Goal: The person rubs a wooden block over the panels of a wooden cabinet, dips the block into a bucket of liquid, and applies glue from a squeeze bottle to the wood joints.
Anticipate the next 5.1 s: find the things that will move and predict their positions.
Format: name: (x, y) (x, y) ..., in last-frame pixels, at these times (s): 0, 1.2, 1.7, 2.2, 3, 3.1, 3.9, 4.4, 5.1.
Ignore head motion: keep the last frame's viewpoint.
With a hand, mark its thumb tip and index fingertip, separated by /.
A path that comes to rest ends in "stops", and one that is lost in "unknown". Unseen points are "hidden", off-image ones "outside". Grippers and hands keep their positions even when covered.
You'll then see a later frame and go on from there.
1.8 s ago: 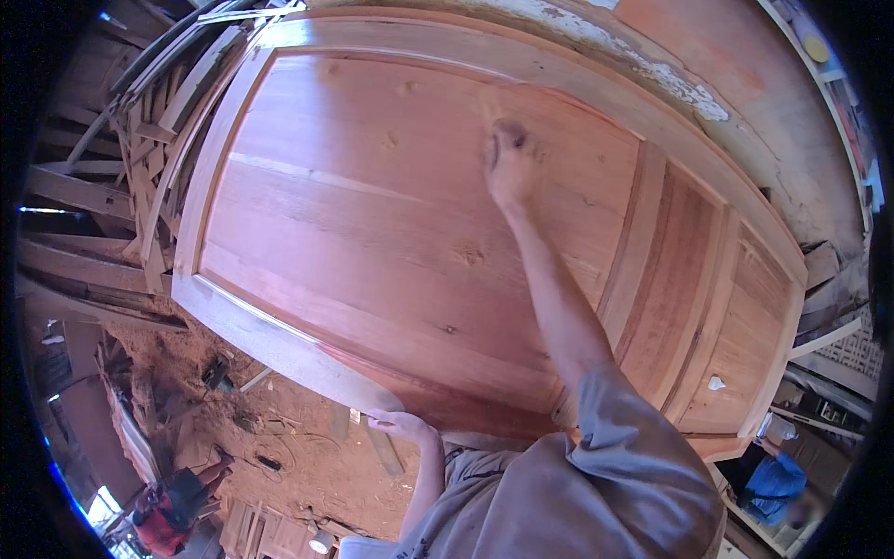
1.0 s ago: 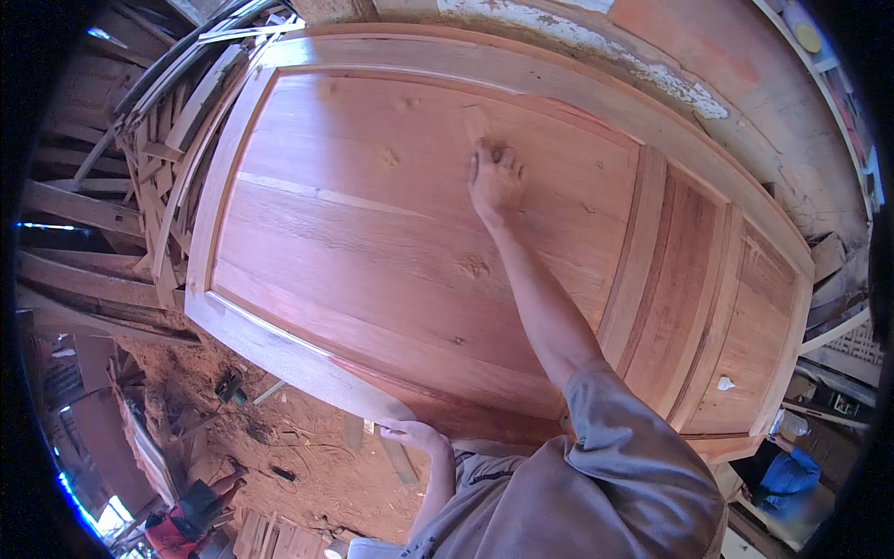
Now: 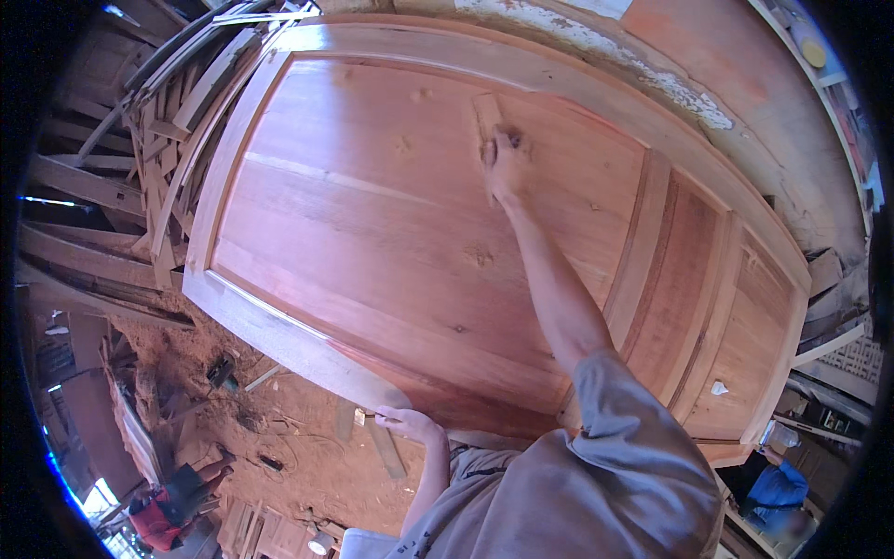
flat wooden strip: (493, 145) (558, 302) (504, 347) (449, 173) (445, 168) (443, 166) (432, 128) (421, 109) (339, 111)
left hand: (380, 410)/(377, 409) (383, 394)/(383, 389) (374, 423)/(382, 417) (216, 319)/(221, 321) (218, 305)/(217, 314) stops
right hand: (495, 146)/(501, 132) (566, 293)/(556, 287) (501, 335)/(499, 321) (450, 176)/(457, 160) (435, 181)/(443, 161) (433, 180)/(440, 159) (429, 131)/(434, 114) (415, 120)/(423, 105) (338, 123)/(339, 106)

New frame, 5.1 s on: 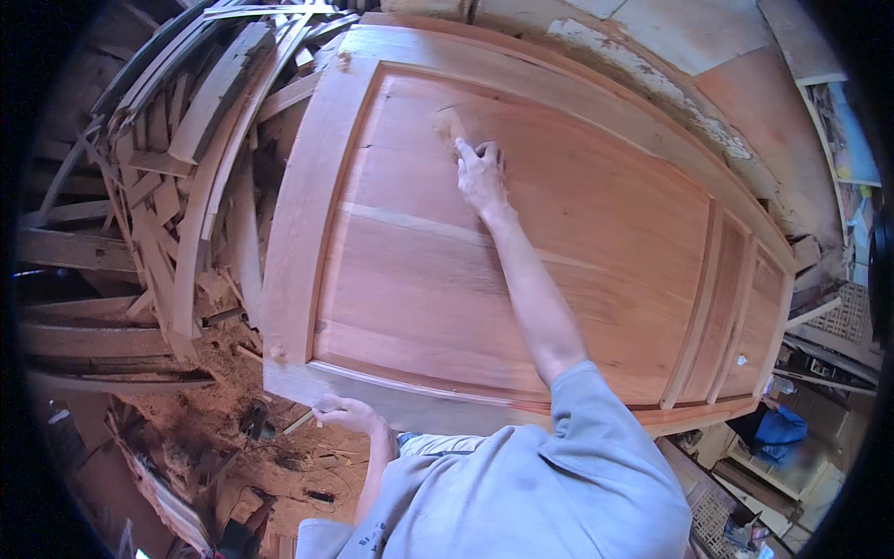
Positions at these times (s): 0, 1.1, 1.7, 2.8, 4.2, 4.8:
flat wooden strip: (464, 147) (459, 130) (458, 127) (304, 319) (305, 362) (305, 309)
right hand: (463, 161)/(463, 139) (456, 144)/(453, 126) (462, 144)/(458, 122) (322, 331)/(302, 318) (328, 375)/(299, 359) (325, 323)/(300, 307)

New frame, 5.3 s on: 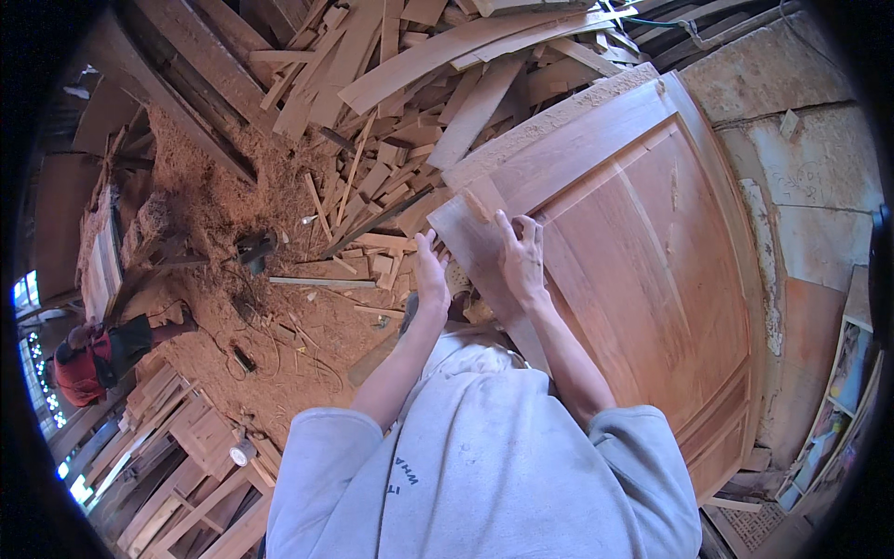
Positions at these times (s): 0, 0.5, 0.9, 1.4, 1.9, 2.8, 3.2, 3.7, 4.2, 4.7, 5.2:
flat wooden strip: (500, 218) (518, 198) (578, 165) (499, 209) (485, 235) (535, 191) (475, 233) (594, 191) (624, 124) (659, 94) (689, 110)
right hand: (508, 244)/(503, 214) (523, 222)/(518, 194) (578, 183)/(575, 160) (507, 235)/(500, 206) (493, 265)/(488, 231) (541, 212)/(538, 185) (483, 258)/(480, 229) (588, 212)/(595, 192) (630, 141)/(622, 119) (663, 109)/(659, 93) (687, 120)/(690, 110)

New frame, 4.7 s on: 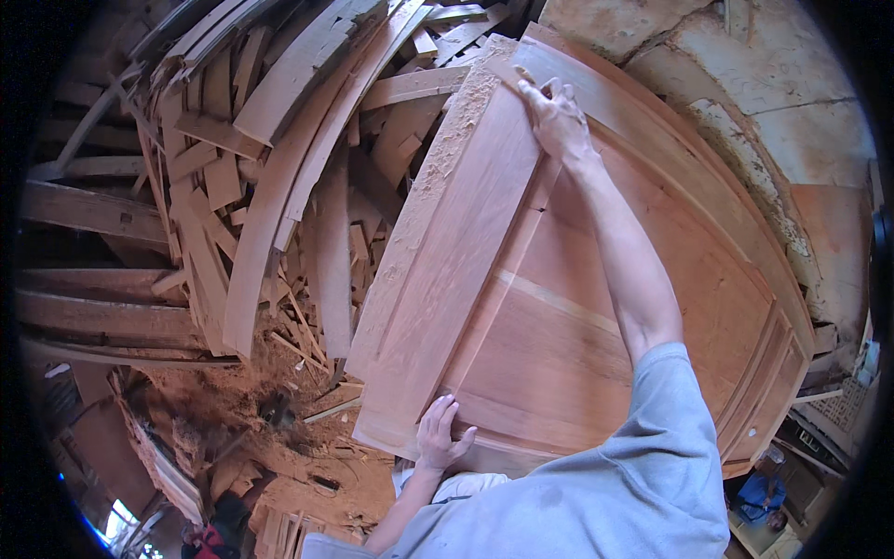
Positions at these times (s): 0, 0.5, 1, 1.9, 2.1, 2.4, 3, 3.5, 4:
flat wooden strip: (522, 87) (579, 72) (539, 87) (533, 80) (546, 64) (576, 63) (519, 126) (485, 171) (544, 77)
right hand: (540, 106)/(523, 85) (583, 90)/(581, 71) (553, 97)/(532, 74) (551, 98)/(527, 75) (561, 84)/(544, 58) (583, 82)/(572, 58) (533, 133)/(515, 112) (513, 190)/(486, 171) (562, 96)/(543, 73)

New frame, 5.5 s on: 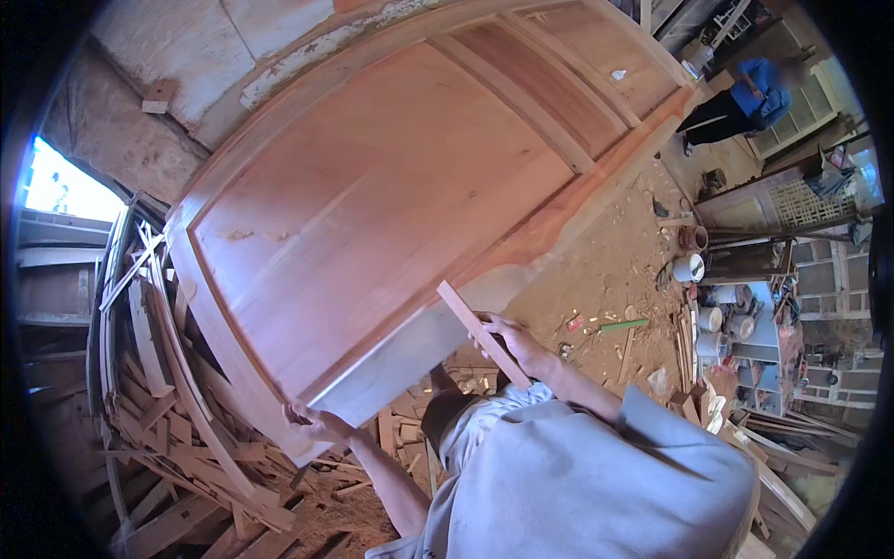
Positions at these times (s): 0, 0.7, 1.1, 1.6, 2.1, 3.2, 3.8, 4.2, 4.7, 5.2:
flat wooden strip: (483, 334) (661, 294) (673, 257) (690, 136) (547, 38) (542, 22) (530, 27) (543, 26) (543, 21) (532, 26)
left hand: (294, 407)/(287, 407) (542, 235)/(521, 231) (554, 193)/(537, 189) (562, 91)/(541, 90) (565, 97)/(544, 90) unknown
right hand: (486, 323)/(468, 320) (665, 291)/(656, 292) (677, 253)/(670, 254) (690, 130)/(685, 126) (550, 44)/(545, 38) (544, 26)/(540, 20) (535, 33)/(530, 26) (548, 32)/(544, 29) (545, 25)/(542, 19) (534, 30)/(529, 23)

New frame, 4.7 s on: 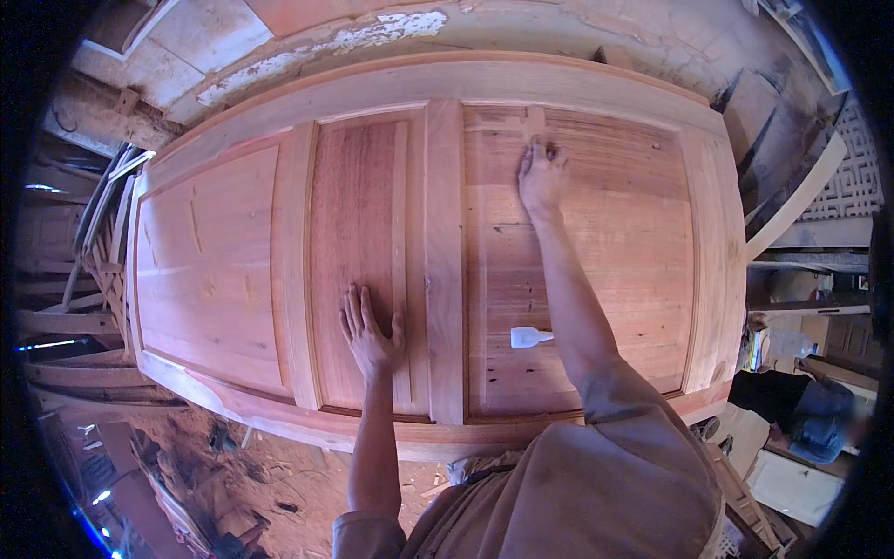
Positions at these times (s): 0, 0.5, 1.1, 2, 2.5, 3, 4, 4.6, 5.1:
flat wooden strip: (536, 143) (490, 146) (601, 203) (726, 261) (710, 273) (739, 251) (690, 388) (726, 377) (687, 389)
right hand: (530, 152)/(538, 137) (484, 157)/(490, 139) (600, 207)/(608, 192) (722, 265)/(727, 256) (709, 276)/(715, 262) (734, 256)/(738, 245) (684, 401)/(697, 385) (719, 386)/(727, 374) (683, 401)/(694, 388)

